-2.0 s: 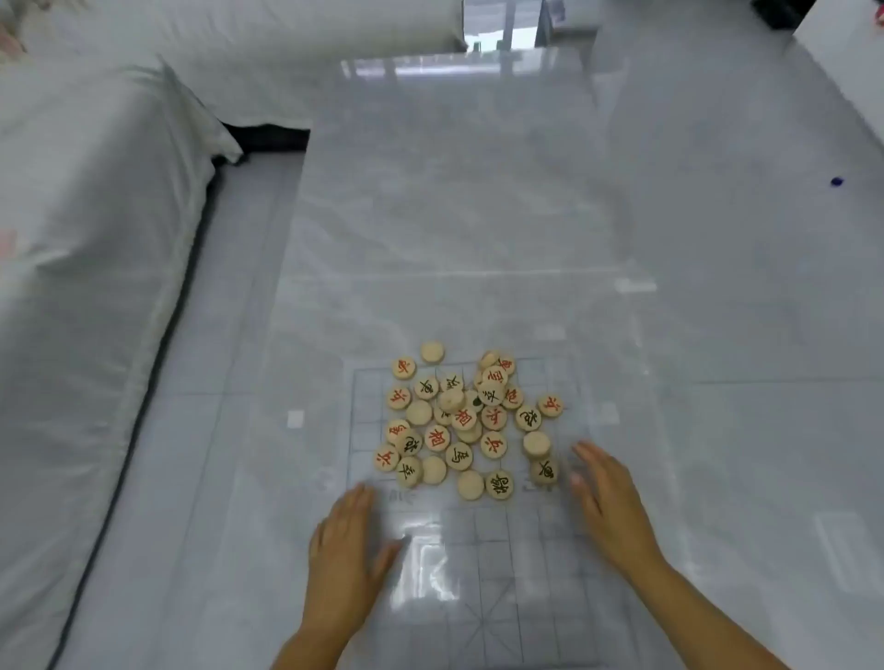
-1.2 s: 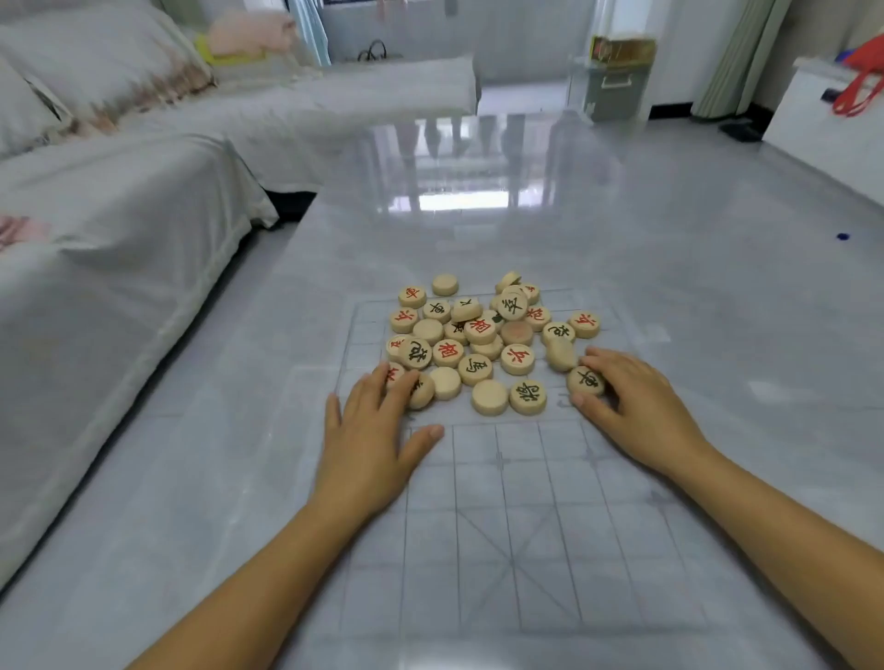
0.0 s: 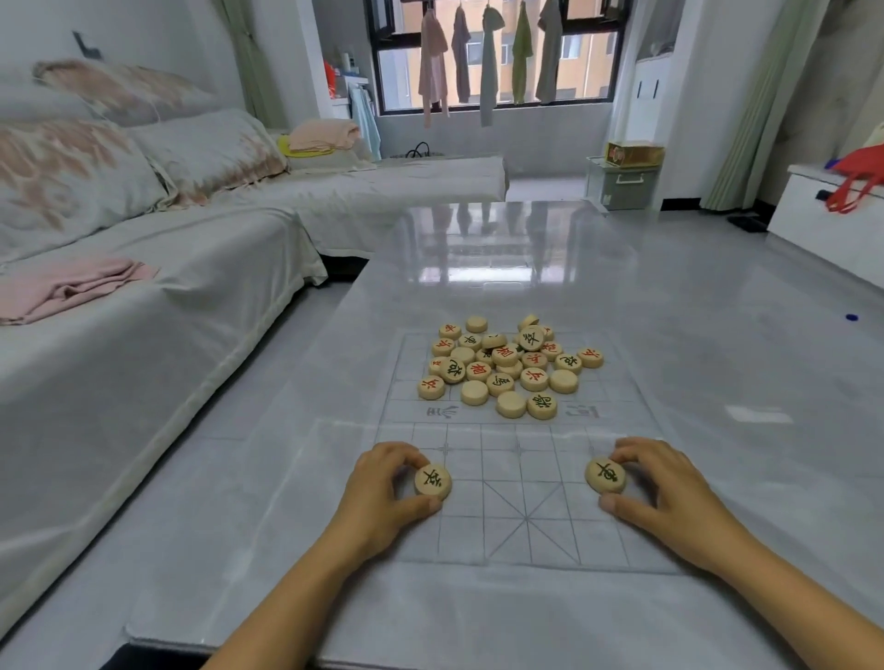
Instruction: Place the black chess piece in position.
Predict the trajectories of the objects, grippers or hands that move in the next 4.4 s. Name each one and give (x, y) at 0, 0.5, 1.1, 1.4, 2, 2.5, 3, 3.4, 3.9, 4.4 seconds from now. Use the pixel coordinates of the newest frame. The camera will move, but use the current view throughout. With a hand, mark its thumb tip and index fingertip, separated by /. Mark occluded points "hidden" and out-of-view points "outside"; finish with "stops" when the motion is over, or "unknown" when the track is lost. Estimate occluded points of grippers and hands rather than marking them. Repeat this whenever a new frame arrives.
black soldier chess piece: (432, 481) (442, 444) stops
black chariot chess piece: (605, 475) (603, 439) stops
black soldier chess piece: (511, 403) (511, 403) (511, 423) (516, 451) stops
black elephant chess piece: (474, 392) (474, 392) (475, 407) (484, 410) (467, 402) stops
black horse chess piece: (564, 380) (564, 380) (564, 380) (564, 380) (560, 377) (574, 406) hidden hidden hidden hidden
black cannon chess piece: (452, 370) (452, 370) (452, 370) (452, 370) (452, 370) (452, 370) (453, 369) (457, 395) stops
left hand: (440, 498)/(434, 466) (439, 416)/(447, 387) (488, 418)/(480, 390) (495, 427)/(490, 402) (436, 370)/(430, 370) (445, 383)/(432, 367) (441, 369)/(434, 352) (454, 376)/(452, 384) (471, 382)/(480, 384) (457, 373)/(458, 360)
right hand: (585, 502)/(599, 462) (590, 448)/(596, 418) (503, 426)/(513, 435) (515, 423)/(527, 436) (556, 380)/(549, 359) (578, 389)/(577, 393) (466, 366)/(453, 347) (525, 357)/(521, 352) (504, 393)/(503, 377) (517, 400)/(515, 400)

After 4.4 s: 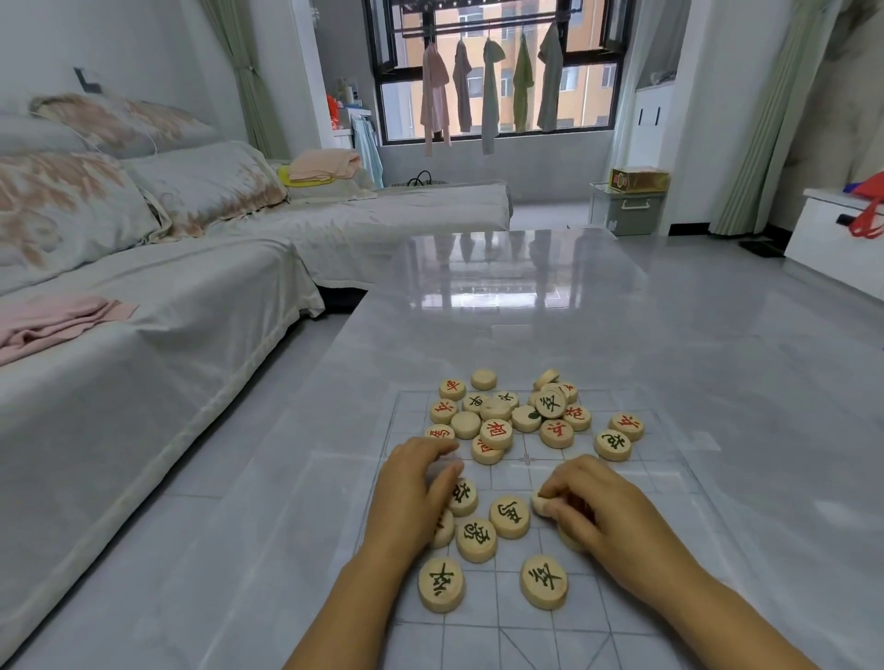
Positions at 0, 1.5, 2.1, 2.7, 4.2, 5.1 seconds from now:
red elephant chess piece: (496, 432) hidden (498, 473) hidden (495, 481) (495, 481)
left hand: (461, 456)/(462, 437) (428, 460)/(437, 454) (449, 480)/(467, 439) (444, 473)/(454, 429) stops
right hand: (540, 498)/(537, 497) (456, 430)/(459, 417) (487, 473)/(495, 439) (450, 414)/(467, 422) (564, 417)/(565, 403) (593, 436)/(571, 420)

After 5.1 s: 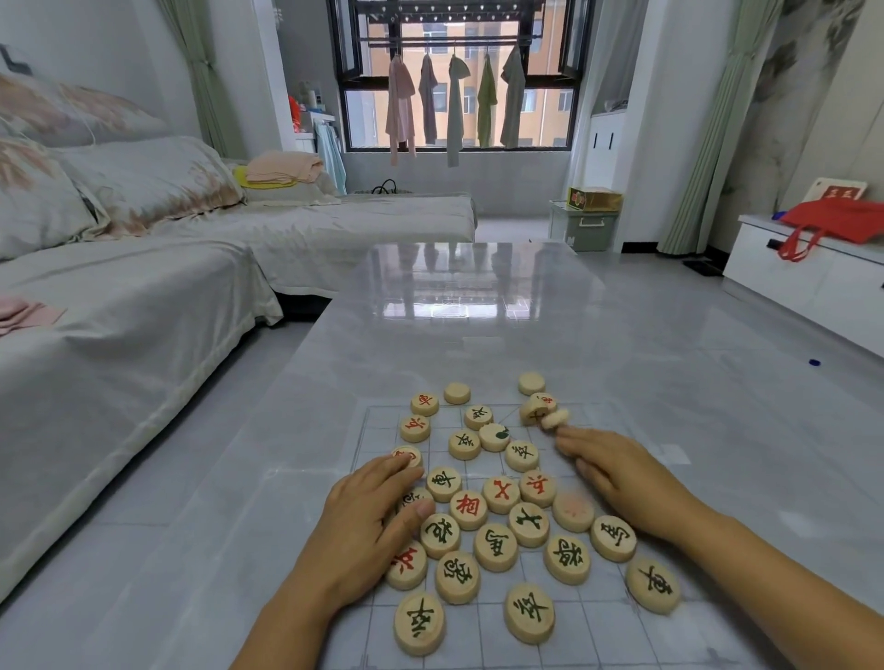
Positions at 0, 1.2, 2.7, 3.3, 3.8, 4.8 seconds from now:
red cannon chess piece: (457, 392) (457, 392) (457, 392) (457, 392) (462, 397) (474, 407)
left hand: (424, 502)/(428, 455) (423, 498)/(425, 455) (474, 455)/(482, 429) (507, 441)/(506, 429) (486, 413)/(493, 392) (465, 391)/(474, 389)
right hand: (571, 452)/(548, 435) (560, 428)/(572, 423) (624, 435)/(600, 415) (652, 433)/(632, 414) (640, 429)/(630, 415) (630, 427)/(622, 418)

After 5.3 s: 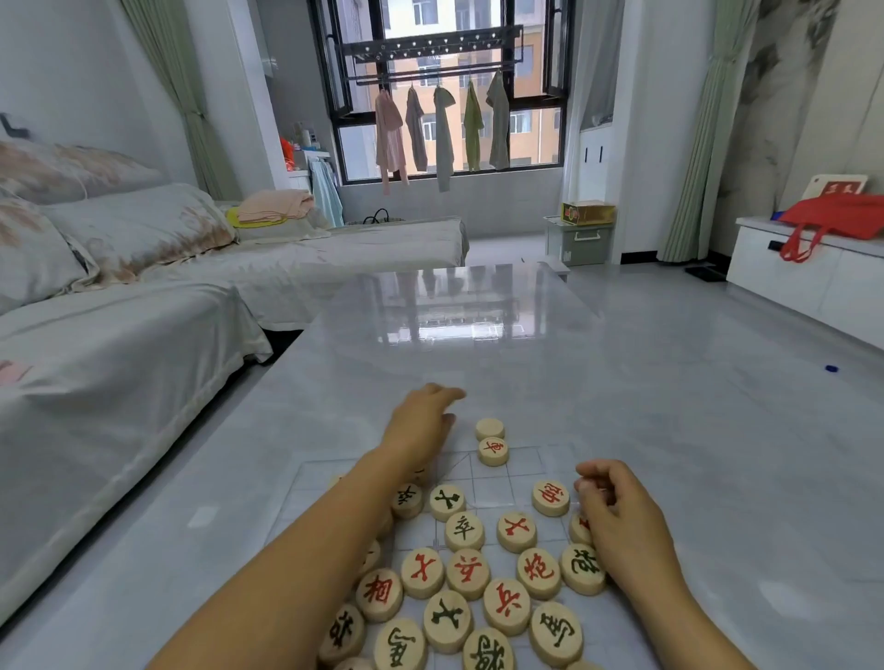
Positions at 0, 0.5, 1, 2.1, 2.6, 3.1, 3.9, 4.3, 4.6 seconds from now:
black general chess piece: (488, 652) (488, 652) (488, 652) (488, 652) (488, 652) (488, 652) (488, 652) (488, 652) outside
red soldier chess piece: outside outside outside outside outside (275, 618) (246, 603) stops
red soldier chess piece: (584, 529) (584, 529) (584, 529) outside hidden hidden hidden hidden hidden
red horse chess piece: (489, 430) (501, 469) (500, 497) stops
left hand: (449, 409)/(463, 387) (502, 475)/(507, 451) (311, 586)/(325, 497) outside (264, 628)/(281, 572) (274, 603)/(284, 580) outside/(362, 576) outside/(416, 655) outside/(524, 628)
right hand: (582, 479)/(573, 467) (581, 478)/(574, 469) (582, 475)/(573, 467) outside/(623, 617) outside/(560, 617) outside outside/(516, 656) outside/(506, 657) outside/(532, 625)

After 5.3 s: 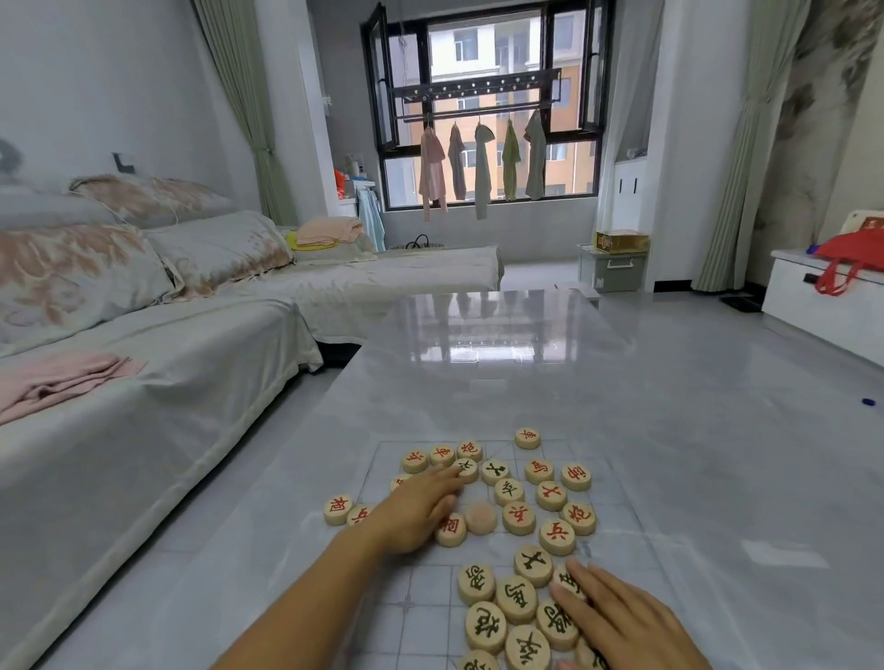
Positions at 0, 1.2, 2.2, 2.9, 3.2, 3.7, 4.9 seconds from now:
black soldier chess piece: hidden hidden outside (493, 657) (487, 565) (485, 601) (471, 559)
black soldier chess piece: (528, 648) (528, 648) (528, 648) (547, 605) (528, 524) (529, 555) (518, 512)
black elephant chess piece: (478, 663) (478, 663) (478, 663) (520, 623) (508, 544) (506, 576) (494, 531)
red soldier chess piece: (360, 517) (360, 517) (297, 577) (297, 574) (297, 574) (297, 574) hidden
left hand: (454, 492)/(467, 471) (509, 503)/(521, 480) (390, 617)/(415, 548) outside/(536, 561) (526, 581)/(518, 498) (532, 632)/(520, 523) (404, 536)/(377, 461)
right hand: (543, 646)/(542, 595) (551, 617)/(535, 603) (570, 646)/(536, 568) (531, 621)/(541, 539) (525, 552)/(519, 481) (529, 591)/(518, 506) (526, 511)/(528, 462)

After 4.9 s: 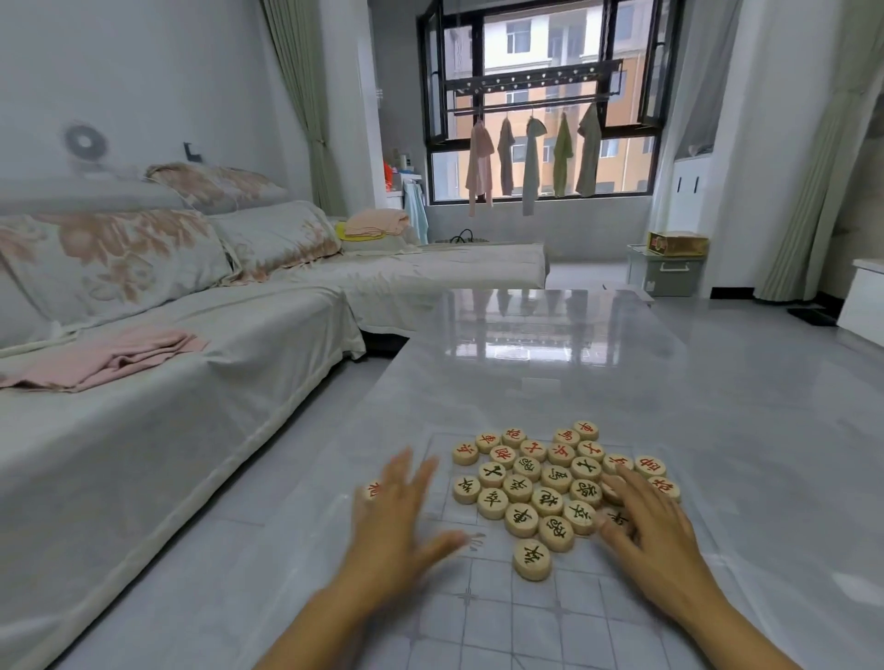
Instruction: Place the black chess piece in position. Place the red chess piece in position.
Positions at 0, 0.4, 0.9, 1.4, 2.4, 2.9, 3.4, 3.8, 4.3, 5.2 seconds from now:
black soldier chess piece: (532, 558) (532, 558) (532, 558) (532, 558) (532, 558) (531, 557) (491, 517) stops
black general chess piece: (586, 492) (586, 492) (586, 492) (586, 492) (586, 492) (586, 492) (586, 492) (585, 494) outside outside
red soldier chess piece: hidden (654, 548) (654, 548) (654, 548) (683, 490) (676, 475) stops
left hand: (466, 529)/(439, 452) (446, 471)/(422, 440) (467, 437)/(456, 418) (487, 473)/(448, 440) (507, 565)/(476, 480) (561, 579)/(479, 474) (495, 535)/(452, 460) (495, 535)/(452, 466) (494, 530)/(451, 476) (621, 519)/(613, 489)
right hand: (596, 517)/(592, 467) (663, 475)/(674, 463) (615, 446)/(624, 445) (670, 436)/(642, 450) (674, 484)/(686, 483) (690, 476)/(698, 465) (674, 467)/(675, 461) (580, 493)/(588, 478) outside outside/(596, 621)

